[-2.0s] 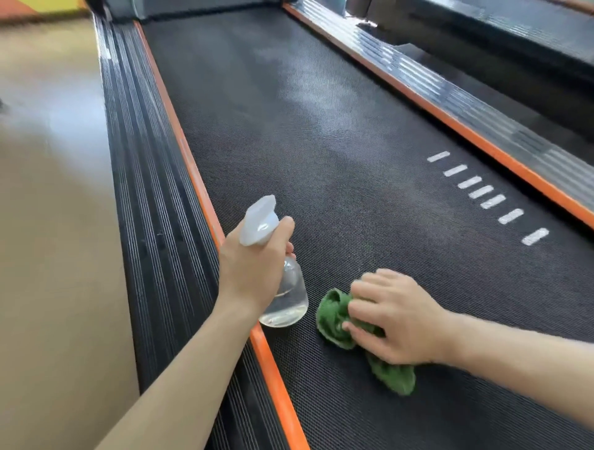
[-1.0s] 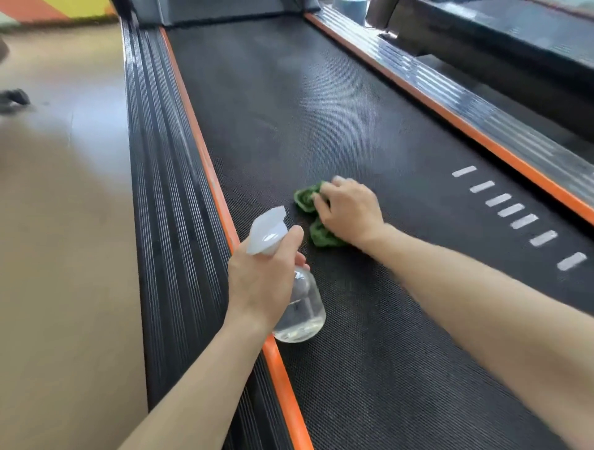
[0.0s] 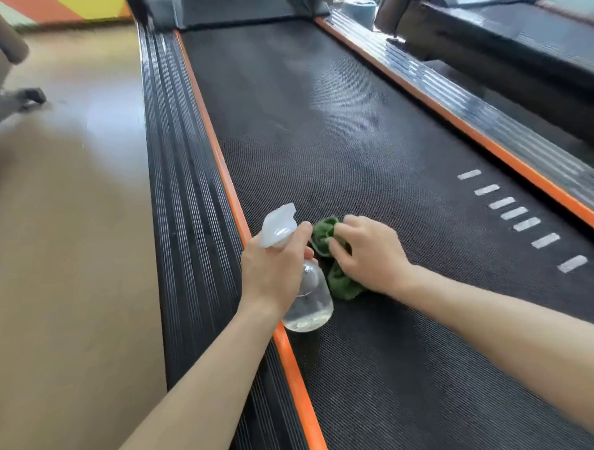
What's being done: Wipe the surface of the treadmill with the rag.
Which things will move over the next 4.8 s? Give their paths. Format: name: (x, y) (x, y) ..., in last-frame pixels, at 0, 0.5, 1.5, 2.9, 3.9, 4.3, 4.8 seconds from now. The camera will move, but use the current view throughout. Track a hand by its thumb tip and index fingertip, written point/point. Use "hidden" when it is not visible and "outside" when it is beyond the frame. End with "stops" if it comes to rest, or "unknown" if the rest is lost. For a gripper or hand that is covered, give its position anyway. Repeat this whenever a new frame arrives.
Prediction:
clear spray bottle with white nozzle: (301, 278) (288, 267) (221, 227) (211, 225) (227, 226) (270, 237) (298, 218)
green rag: (335, 258) (374, 357) (337, 301) (281, 263) (318, 306) (318, 266) (332, 281)
left hand: (309, 221)/(313, 248) (283, 210)/(289, 238) (222, 173)/(224, 184) (206, 181)/(214, 195) (235, 183)/(233, 188) (290, 189)/(283, 200) (313, 169)/(308, 192)
right hand: (330, 237)/(344, 246) (364, 332)/(388, 342) (325, 278)/(346, 284) (273, 241)/(290, 251) (305, 277)/(321, 280) (319, 247)/(331, 256) (325, 252)/(340, 262)

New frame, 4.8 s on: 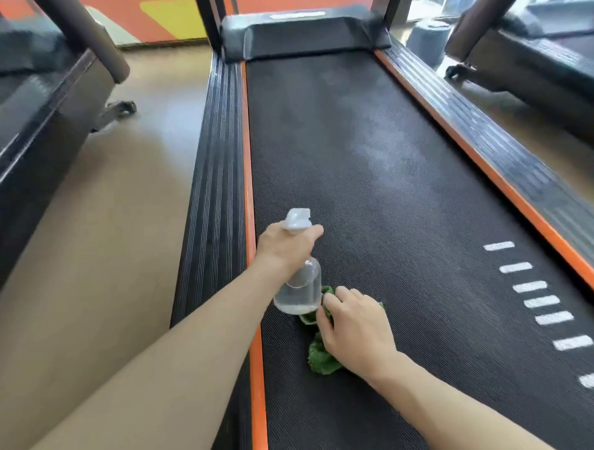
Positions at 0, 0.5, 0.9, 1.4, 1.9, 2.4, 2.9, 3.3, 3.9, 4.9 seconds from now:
clear spray bottle with white nozzle: (298, 269) (286, 256) (278, 248) (282, 246) (281, 245) (281, 245) (321, 260) (361, 285) (411, 304) (387, 314)
green rag: (322, 334) (325, 281) (318, 202) (333, 225) (315, 330) (314, 225) (380, 258) (394, 362) (403, 389) (457, 282)
left hand: (319, 226)/(313, 245) (306, 213)/(298, 229) (293, 211)/(291, 216) (291, 212)/(292, 216) (293, 213)/(292, 217) (291, 212)/(291, 217) (347, 226)/(343, 236) (408, 255)/(396, 268) (463, 275)/(444, 297) (426, 284)/(414, 299)
right hand: (321, 304)/(334, 316) (319, 255)/(333, 262) (320, 190)/(329, 196) (331, 206)/(342, 213) (311, 322)/(331, 328) (319, 210)/(329, 217) (380, 240)/(392, 248) (398, 343)/(413, 359) (403, 357)/(410, 366) (465, 259)/(473, 271)

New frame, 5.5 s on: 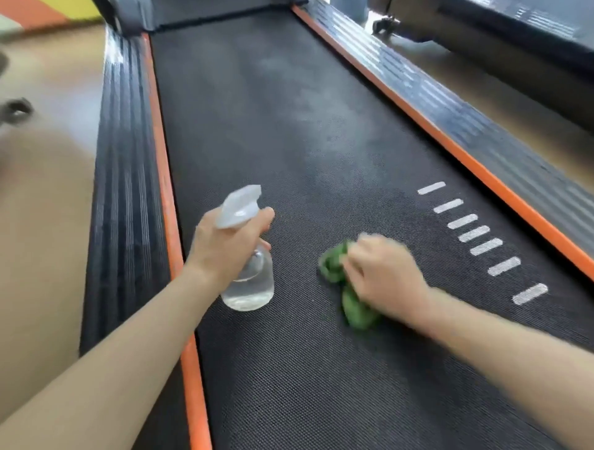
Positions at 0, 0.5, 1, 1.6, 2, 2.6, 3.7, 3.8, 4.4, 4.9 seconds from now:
clear spray bottle with white nozzle: (246, 257) (189, 233) (195, 233) (196, 226) (163, 166) (139, 158) (174, 119) (186, 113) (236, 134) (233, 125)
green rag: (348, 283) (284, 328) (252, 214) (257, 219) (253, 217) (251, 211) (250, 208) (251, 210) (247, 200) (320, 146)
left hand: (272, 207)/(270, 223) (201, 196)/(199, 193) (204, 215)/(203, 224) (203, 208)/(199, 220) (188, 145)/(189, 144) (168, 132)/(162, 151) (201, 97)/(197, 113) (213, 91)/(209, 104) (260, 114)/(256, 126) (259, 106)/(254, 113)
right hand: (344, 256)/(358, 263) (275, 310)/(293, 318) (251, 191)/(264, 198) (254, 202)/(266, 204) (257, 199)/(267, 206) (250, 187)/(264, 196) (249, 186)/(260, 197) (252, 188)/(261, 201) (254, 185)/(258, 197) (329, 125)/(338, 138)

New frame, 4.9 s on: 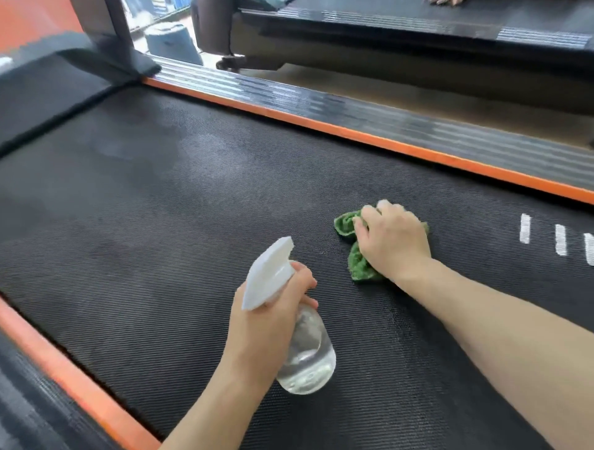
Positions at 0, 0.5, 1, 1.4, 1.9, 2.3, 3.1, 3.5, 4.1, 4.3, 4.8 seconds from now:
clear spray bottle with white nozzle: (296, 327) (260, 372) (255, 413) (302, 420) (319, 414) (318, 402) (257, 421) (207, 413) (193, 412) (189, 414) (197, 409)
green rag: (360, 245) (297, 306) (334, 250) (434, 294) outside outside (355, 391) (351, 279) (342, 265) (325, 309) (356, 342)
left hand: (316, 269)/(313, 283) (259, 307)/(257, 315) (289, 320)/(290, 329) (343, 343)/(342, 364) (354, 339)/(349, 375) (346, 327)/(348, 352) (316, 343)/(309, 348) (253, 345)/(259, 347) (252, 339)/(249, 344) (244, 336)/(246, 337) (255, 333)/(250, 347)
right hand: (361, 215)/(372, 223) (274, 312)/(288, 314) (332, 230)/(342, 235) (437, 262)/(449, 280) (432, 421)/(457, 443) (430, 413)/(454, 434) (348, 364)/(373, 378) (356, 257)/(366, 272) (346, 240)/(355, 252) (331, 262)/(336, 293) (422, 324)/(416, 295)

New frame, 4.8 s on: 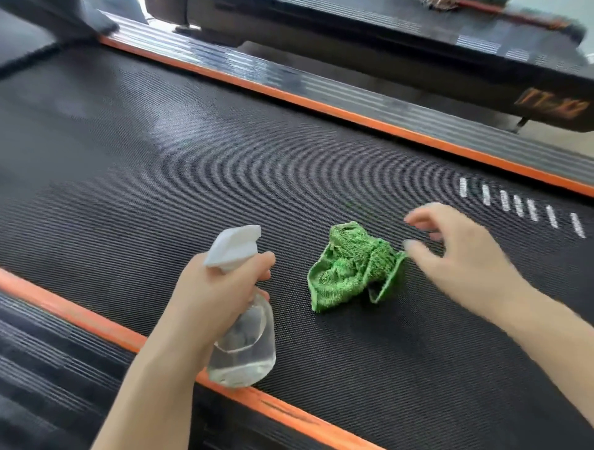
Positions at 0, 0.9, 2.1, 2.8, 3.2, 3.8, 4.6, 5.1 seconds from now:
clear spray bottle with white nozzle: (239, 314) (257, 322) (213, 336) (166, 408) (157, 391) (161, 341) (172, 343) (165, 361)
green rag: (354, 265) (306, 324) (330, 354) (300, 374) (224, 246) (276, 338) (263, 342) (170, 242)
left hand: (284, 252)/(278, 264) (298, 265)/(279, 282) (242, 267)/(238, 289) (205, 323)/(204, 359) (196, 305)/(195, 326) (170, 274)/(183, 294) (183, 281)/(191, 309) (179, 288)/(186, 320)
right hand: (404, 242)/(399, 223) (304, 320)/(312, 309) (330, 340)/(335, 335) (299, 371)/(300, 359) (222, 236)/(232, 227) (265, 324)/(270, 315) (260, 334)/(264, 321) (169, 240)/(180, 228)

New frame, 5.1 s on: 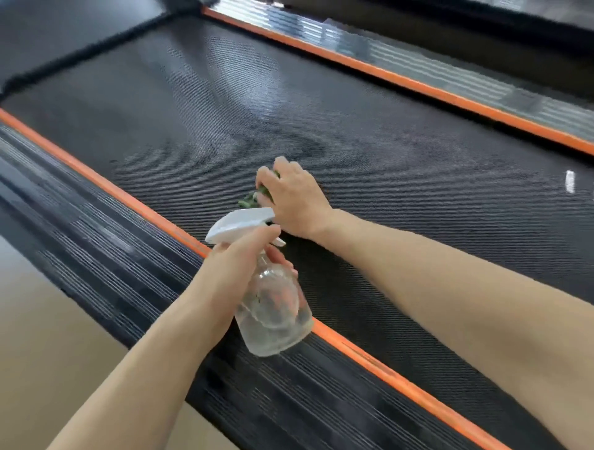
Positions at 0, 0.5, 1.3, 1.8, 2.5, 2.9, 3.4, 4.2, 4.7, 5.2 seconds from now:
clear spray bottle with white nozzle: (265, 288) (280, 290) (269, 276) (269, 257) (242, 241) (191, 241) (213, 251) (291, 241) (237, 229) (224, 226)
green rag: (260, 195) (393, 322) (391, 327) (311, 220) (330, 264) (266, 166) (307, 246) (381, 244) (290, 228) (268, 168)
left hand: (282, 227)/(285, 256) (305, 233)/(302, 252) (284, 213)/(281, 238) (278, 192)/(278, 213) (246, 176)/(249, 194) (193, 180)/(195, 195) (224, 188)/(221, 208) (304, 183)/(308, 198) (246, 172)/(253, 189) (236, 169)/(236, 174)
right hand: (262, 192)/(269, 183) (389, 312)/(388, 304) (391, 316)/(395, 315) (309, 206)/(317, 203) (323, 253)/(327, 253) (269, 155)/(279, 154) (298, 236)/(305, 234) (374, 233)/(377, 232) (287, 214)/(294, 211) (271, 153)/(278, 151)

